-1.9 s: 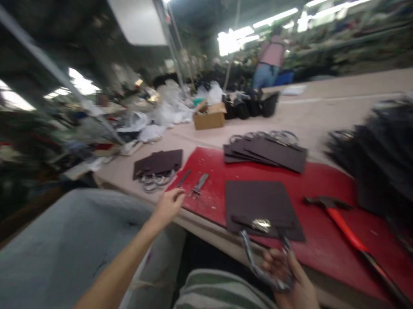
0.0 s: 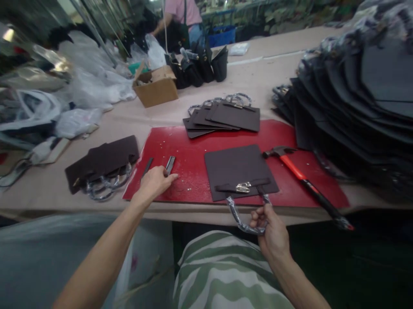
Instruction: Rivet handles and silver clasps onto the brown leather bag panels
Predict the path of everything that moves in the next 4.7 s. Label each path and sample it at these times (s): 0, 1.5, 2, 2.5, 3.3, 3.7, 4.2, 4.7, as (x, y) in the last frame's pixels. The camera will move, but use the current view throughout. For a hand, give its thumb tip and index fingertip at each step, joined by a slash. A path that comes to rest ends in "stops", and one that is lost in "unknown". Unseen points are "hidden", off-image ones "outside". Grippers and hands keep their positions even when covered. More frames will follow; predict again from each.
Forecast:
brown leather bag panel with wrapped handle: (239, 172) (244, 175) (243, 177) (242, 180) (246, 179) (241, 182) stops
two-pronged metal punch: (169, 167) (211, 179) (207, 179) (204, 180) (203, 188) (204, 188) (201, 185) (200, 187)
leather strap with silver clasp: (243, 187) hidden hidden (243, 198) (254, 200) (249, 198) (246, 198) (248, 201)
left hand: (176, 173)/(168, 177) (219, 183)/(221, 180) unknown

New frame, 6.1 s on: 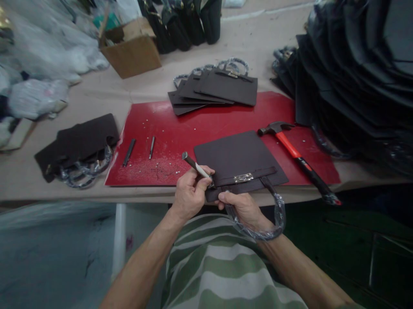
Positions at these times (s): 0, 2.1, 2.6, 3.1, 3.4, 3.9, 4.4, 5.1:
brown leather bag panel with wrapped handle: (238, 162) hidden hidden (227, 151) (232, 151) (233, 148) (232, 153) (236, 153)
claw hammer with red and black handle: (295, 154) hidden hidden (264, 152) (304, 139) (275, 180) (302, 156) (307, 165)
two-pronged metal punch: (197, 168) hidden hidden (210, 163) (212, 163) (211, 167) (210, 168) (192, 164)
leather strap with silver clasp: (243, 178) hidden hidden (237, 167) (237, 167) (237, 167) (237, 167) (237, 170)

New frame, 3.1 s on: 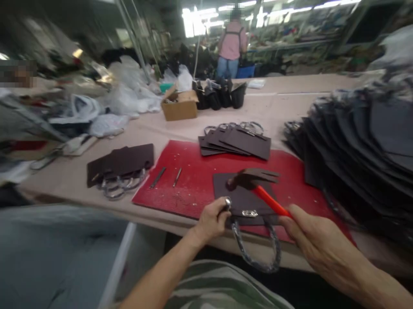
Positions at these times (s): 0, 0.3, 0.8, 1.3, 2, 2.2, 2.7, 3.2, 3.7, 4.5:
brown leather bag panel with wrapped handle: (244, 197) (249, 199) (250, 196) (248, 200) (252, 201) (253, 202) (254, 203) (257, 203) (255, 205) (250, 205)
claw hammer with red and black handle: (277, 208) (305, 208) (286, 235) (316, 220) (321, 231) stops
two-pronged metal punch: (227, 204) (229, 205) (228, 209) (226, 209) (212, 202) (211, 199) (257, 198) (256, 199) (260, 201) (262, 204)
leather strap with silver clasp: (250, 213) (250, 213) (250, 213) (250, 213) (252, 218) (250, 220) (264, 222) (266, 222) (264, 224) (231, 217)
left hand: (232, 216)/(237, 211) (228, 214)/(234, 210) (229, 214)/(234, 212) (229, 216)/(233, 212) (221, 208)/(222, 206) (224, 207)/(224, 204) (270, 210)/(271, 207) (272, 212)/(270, 209) (271, 213)/(272, 211) (268, 216)/(274, 212)
right hand: (282, 219)/(289, 229) (300, 218)/(308, 236) (289, 237)/(300, 253) (314, 224)/(318, 235) (281, 223)/(287, 225) (284, 224)/(285, 222) (282, 227)/(272, 225) (281, 227)/(274, 229) (276, 239)/(273, 237) (274, 235)/(271, 236)

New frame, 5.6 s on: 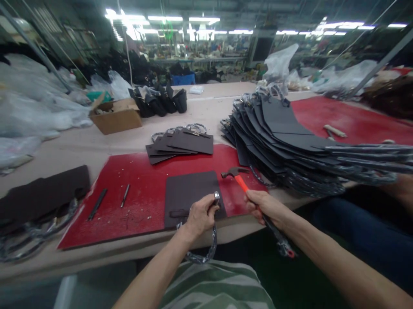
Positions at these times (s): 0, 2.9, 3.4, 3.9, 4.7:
claw hammer with red and black handle: (250, 196) hidden hidden (237, 186) (237, 186)
two-pronged metal punch: (216, 198) hidden (126, 193) stops
leather strap with silver clasp: (181, 213) (181, 213) (181, 213) (181, 213) (194, 207)

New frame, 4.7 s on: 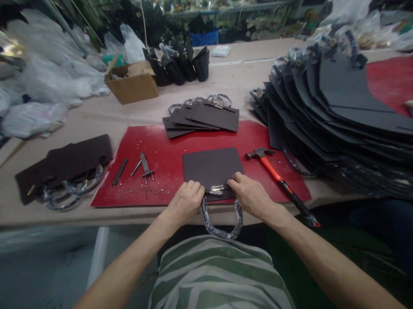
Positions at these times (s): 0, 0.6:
leather strap with silver clasp: (217, 190) (195, 212)
left hand: (198, 194)/(201, 195) (190, 196)/(200, 198)

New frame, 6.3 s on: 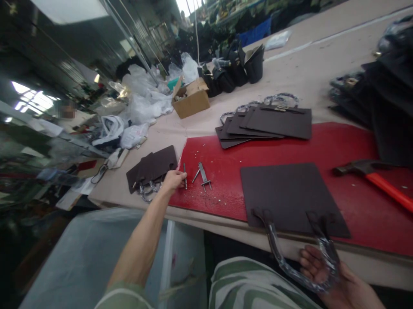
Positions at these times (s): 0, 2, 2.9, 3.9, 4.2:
flat dark metal chisel: (185, 175) (266, 201) (263, 206) (275, 211) (277, 214)
left hand: (185, 174)/(184, 178) (279, 205)/(265, 198) (271, 211)/(268, 204) (279, 218)/(284, 213) (281, 220)/(286, 215)

